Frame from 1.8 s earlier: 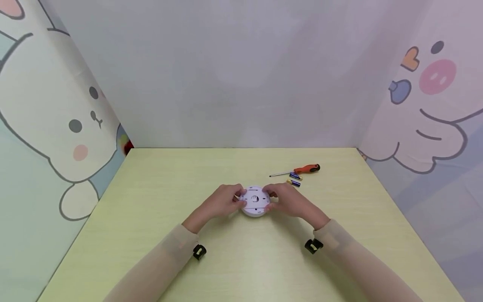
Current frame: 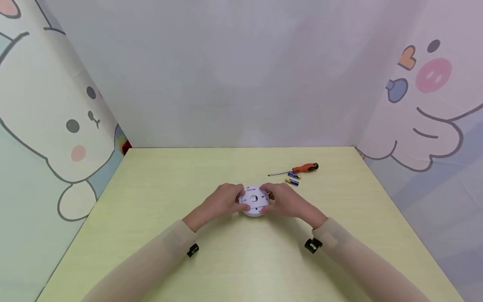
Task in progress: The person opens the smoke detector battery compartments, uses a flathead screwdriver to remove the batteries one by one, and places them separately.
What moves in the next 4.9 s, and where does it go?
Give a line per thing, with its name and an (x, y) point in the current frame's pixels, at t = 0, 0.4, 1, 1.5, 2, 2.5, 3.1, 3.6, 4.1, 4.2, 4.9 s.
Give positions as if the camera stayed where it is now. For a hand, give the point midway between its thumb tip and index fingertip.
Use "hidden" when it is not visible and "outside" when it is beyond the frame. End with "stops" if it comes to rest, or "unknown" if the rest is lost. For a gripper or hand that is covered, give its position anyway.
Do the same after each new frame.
right hand: (261, 202) (261, 202) (261, 202) (261, 202) (261, 203) (264, 202) (271, 200) (268, 204) stops

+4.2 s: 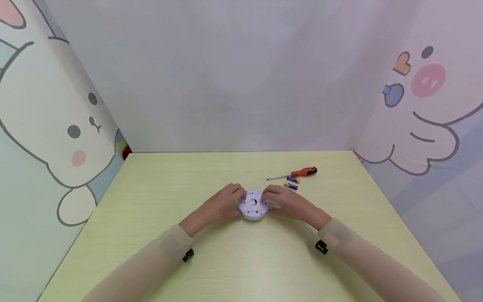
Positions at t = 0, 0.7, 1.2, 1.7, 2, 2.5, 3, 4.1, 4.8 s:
white round smoke detector: (253, 205) (253, 204) (253, 204) (253, 202) (253, 199) (251, 195) (251, 197) (248, 201) (248, 203)
left hand: (244, 210) (243, 211) (242, 211) (242, 206) (242, 202) (239, 193) (239, 192) (238, 196) (238, 200)
right hand: (266, 210) (266, 210) (266, 210) (266, 207) (266, 203) (264, 194) (263, 192) (260, 196) (259, 198)

